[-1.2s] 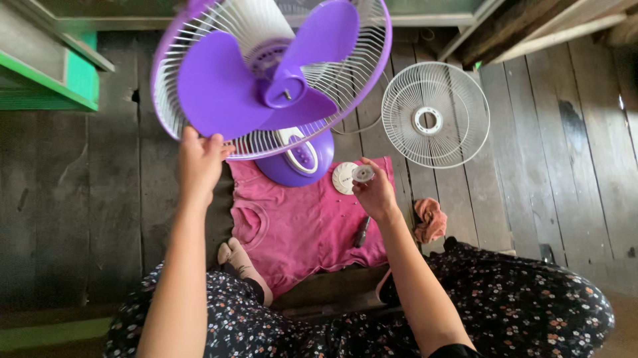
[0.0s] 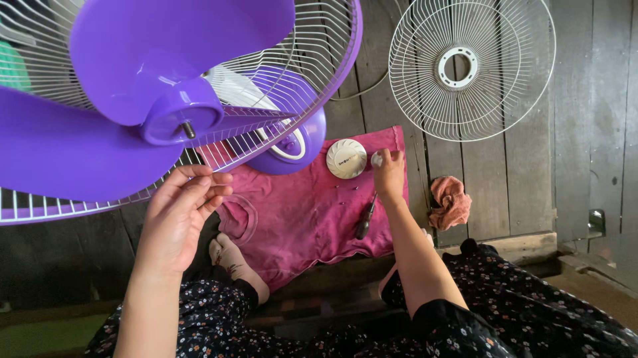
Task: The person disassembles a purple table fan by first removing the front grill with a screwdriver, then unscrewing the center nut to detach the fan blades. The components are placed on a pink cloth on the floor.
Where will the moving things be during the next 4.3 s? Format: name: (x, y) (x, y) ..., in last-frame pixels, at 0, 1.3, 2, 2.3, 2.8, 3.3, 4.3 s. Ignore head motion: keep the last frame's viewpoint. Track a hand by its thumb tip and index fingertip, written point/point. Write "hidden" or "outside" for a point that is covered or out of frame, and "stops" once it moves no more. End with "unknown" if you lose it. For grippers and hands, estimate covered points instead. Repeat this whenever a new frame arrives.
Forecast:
purple fan blade: (179, 111) (179, 111) (179, 111) (164, 93) (167, 87) (164, 91) (237, 187)
black-handled screwdriver: (366, 219) (309, 224) (289, 213) stops
left hand: (202, 180)/(208, 173) (186, 194)/(192, 182) (106, 181)/(97, 162) (116, 169)/(103, 147) (103, 149)/(105, 132) (118, 144)/(117, 127) (166, 198)/(174, 169)
right hand: (376, 166)/(380, 152) (308, 216)/(313, 211) (206, 145)/(218, 105) (172, 118)/(182, 70) (161, 92)/(223, 43) (166, 95)/(223, 48) (246, 156)/(305, 116)

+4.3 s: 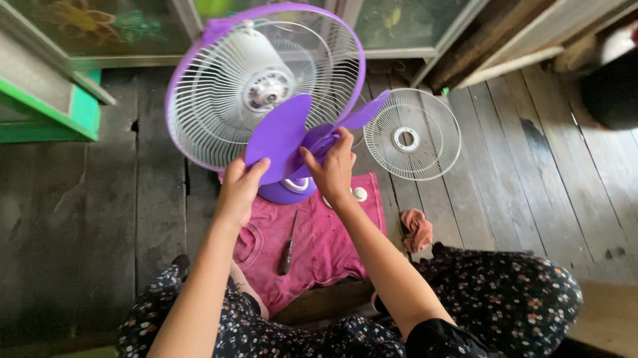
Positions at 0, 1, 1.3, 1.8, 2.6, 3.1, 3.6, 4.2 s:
purple fan blade: (319, 141) (445, 177) (457, 199) (443, 208) (438, 203) stops
crumpled orange rag: (417, 230) (428, 231) (436, 254) (433, 258) (435, 264) (440, 247) (422, 239) (422, 239)
left hand: (266, 161)/(269, 149) (397, 183)/(396, 182) (409, 204)/(409, 204) (397, 213)/(397, 212) (378, 186)/(372, 184) (357, 189)/(357, 187) (223, 169)/(203, 163) (194, 126)/(179, 104)
right hand: (302, 150)/(337, 127) (402, 228)/(418, 228) (412, 236)/(425, 248) (404, 245)/(415, 258) (403, 250)/(415, 260) (404, 238)/(417, 244) (331, 152)/(330, 149) (269, 87)/(284, 87)

